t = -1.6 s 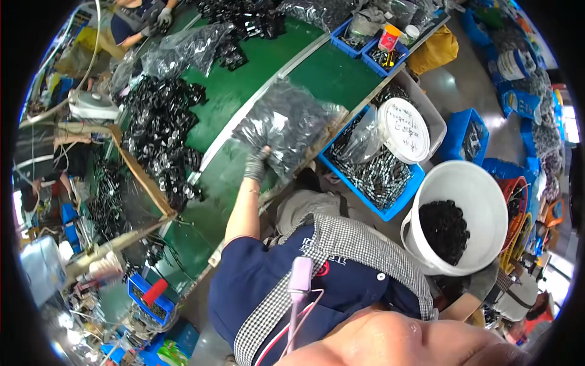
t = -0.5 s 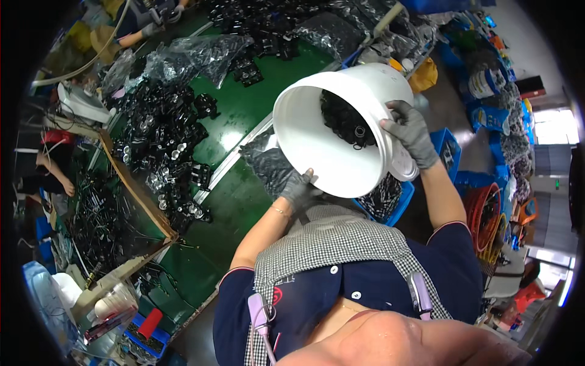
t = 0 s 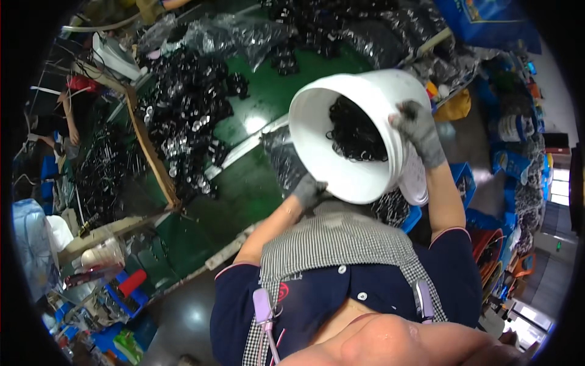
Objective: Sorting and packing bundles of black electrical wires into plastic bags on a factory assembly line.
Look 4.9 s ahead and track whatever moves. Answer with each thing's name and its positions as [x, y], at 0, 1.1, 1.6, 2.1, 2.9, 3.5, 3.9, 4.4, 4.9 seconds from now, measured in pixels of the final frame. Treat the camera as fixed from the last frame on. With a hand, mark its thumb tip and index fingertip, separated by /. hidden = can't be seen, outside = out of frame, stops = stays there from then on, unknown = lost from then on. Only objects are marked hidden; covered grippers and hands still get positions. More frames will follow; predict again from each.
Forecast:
white plastic bucket of black rings: [358, 135] [343, 126] [326, 126] [338, 122] stops
black metal bracket assembly: hidden [192, 187] [209, 181] [222, 196] [203, 224] [188, 227] [208, 206] [219, 204] [219, 196]
left hand: [330, 181]/[330, 168] [227, 175]/[225, 176] [206, 178]/[197, 185] [219, 193]/[221, 194] [204, 232]/[207, 218] [184, 236]/[184, 223] [201, 215]/[201, 197] [214, 214]/[215, 199] [215, 204]/[214, 191]
right hand: [388, 117]/[396, 106] [376, 104]/[382, 94] [349, 141]/[380, 124] [323, 166]/[325, 158] [233, 134]/[233, 133] [235, 172]/[233, 170] [304, 153]/[306, 147] [301, 149]/[307, 148] [311, 143]/[319, 142]

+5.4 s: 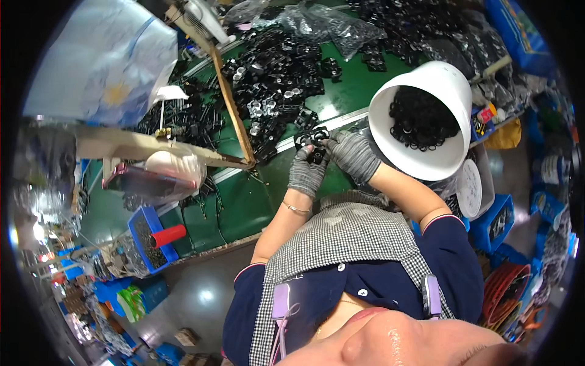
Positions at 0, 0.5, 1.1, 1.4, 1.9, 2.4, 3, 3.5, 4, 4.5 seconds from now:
black metal bracket assembly: [314, 143] [312, 138] [303, 145] [304, 146] [304, 147] [303, 149] [310, 150] [281, 161] [289, 162] [255, 188]
left hand: [309, 147]/[310, 144] [296, 145]/[309, 137] [291, 146]/[301, 146] [301, 145]/[302, 143] [300, 149]/[297, 143] [302, 148]/[301, 146] [311, 152]/[304, 144] [287, 168]/[273, 154] [295, 161]/[286, 151] [261, 193]/[253, 187]
right hand: [331, 152]/[331, 145] [310, 156]/[313, 152] [312, 163]/[313, 155] [314, 159]/[318, 153] [313, 159]/[318, 154] [314, 161]/[314, 148] [321, 163]/[323, 156] [295, 171]/[291, 161] [305, 176]/[295, 169] [297, 196]/[279, 184]

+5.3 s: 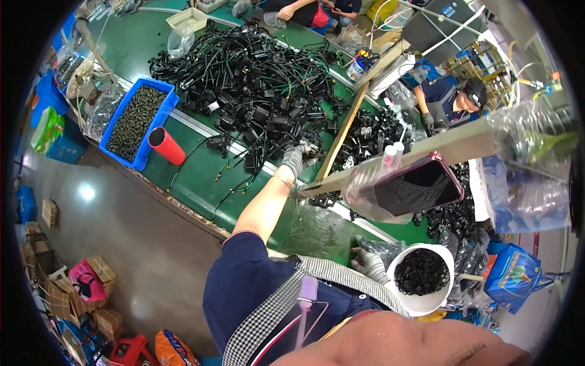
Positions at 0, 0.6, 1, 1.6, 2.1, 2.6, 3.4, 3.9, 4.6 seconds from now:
black metal bracket assembly: [306, 151] [303, 159] [291, 177] [190, 284] [202, 323] [190, 333] [129, 316] [107, 302] [149, 202]
left hand: [309, 148]/[310, 146] [302, 153]/[304, 152] [290, 175]/[290, 170] [191, 291]/[188, 283] [204, 331]/[200, 321] [192, 341]/[189, 330] [126, 323]/[127, 309] [105, 308]/[106, 301] [145, 206]/[154, 191]
right hand: [355, 263]/[355, 252] [352, 260]/[350, 247] [349, 263]/[347, 252] [350, 288]/[344, 277] [342, 306]/[336, 295] [309, 318]/[303, 307] [267, 324]/[268, 311] [214, 289]/[213, 271] [174, 173]/[196, 136]

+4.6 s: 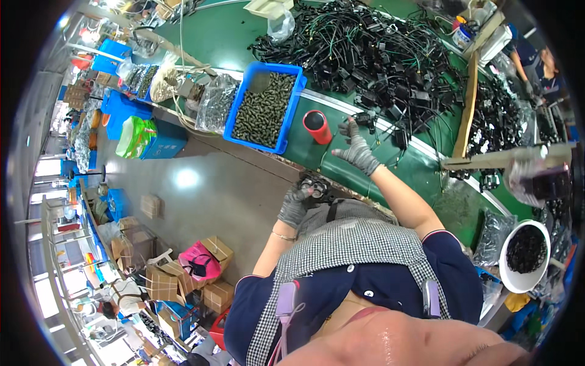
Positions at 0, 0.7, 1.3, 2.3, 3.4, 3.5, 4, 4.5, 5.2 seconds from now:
black metal bracket assembly: [313, 187] [283, 143] [391, 187] [443, 240] [382, 240] [377, 241] [311, 227] [300, 178] [246, 111]
red thermos bottle: [317, 127] [325, 134] [440, 283] [526, 291] [525, 302] [525, 302] hidden hidden hidden
clear bag of black parts with white label: hidden hidden hidden hidden [413, 154] [413, 154] [401, 138] [394, 139] [329, 64]
left hand: [312, 191]/[314, 174] [277, 139]/[288, 137] [388, 184]/[393, 183] [444, 240]/[443, 239] [382, 241]/[379, 232] [378, 241]/[375, 230] [308, 229]/[311, 226] [297, 179]/[300, 176] [242, 110]/[243, 106]
right hand: [332, 154]/[349, 115] [316, 146]/[332, 118] [417, 255]/[424, 247] [523, 279]/[523, 290] [442, 257]/[446, 254] [425, 249]/[427, 242] [427, 155]/[431, 152] [412, 142]/[413, 130] [290, 122]/[297, 103]

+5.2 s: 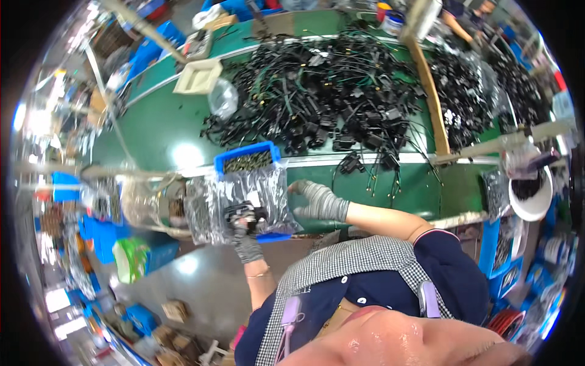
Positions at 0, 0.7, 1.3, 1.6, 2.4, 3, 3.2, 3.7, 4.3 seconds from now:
bunch of black wired components: [352, 64] [371, 47] [360, 45] [356, 65] [341, 94] [340, 129] stops
black module with wire lead: hidden hidden hidden [415, 62] [415, 62] [415, 62] [415, 62] [393, 71] [396, 56]
left hand: [242, 217]/[239, 211] [354, 64]/[351, 55] [349, 46]/[345, 43] [342, 64]/[346, 57] [334, 99]/[334, 92] [339, 100]/[339, 104] [347, 56]/[345, 46] [337, 78]/[334, 69] [340, 109]/[346, 98]
right hand: [297, 212]/[292, 187] [391, 61]/[400, 52] [367, 50]/[373, 44] [364, 69]/[372, 64] [353, 92]/[356, 80] [359, 134]/[352, 117] [385, 92]/[385, 86] [392, 77]/[389, 72] [396, 68]/[398, 61]

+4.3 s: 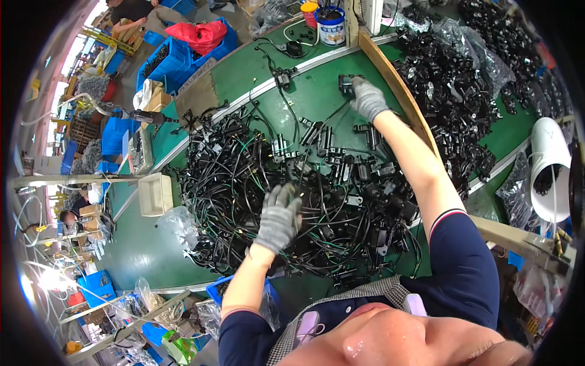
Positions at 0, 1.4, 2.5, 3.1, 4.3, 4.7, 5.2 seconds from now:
black metal bracket assembly: hidden hidden [461, 182] [448, 204] [514, 203] stops
left hand: [297, 217]/[299, 200] [453, 311]/[457, 301] [460, 195]/[461, 182] [447, 202]/[442, 201] [508, 203]/[506, 198] [504, 204]/[505, 199] [502, 206]/[505, 200]
right hand: [354, 101]/[353, 87] [478, 301]/[479, 291] [531, 191]/[532, 181] [528, 159]/[527, 159] [525, 214]/[525, 207] [520, 224]/[519, 217] [519, 224]/[518, 217]

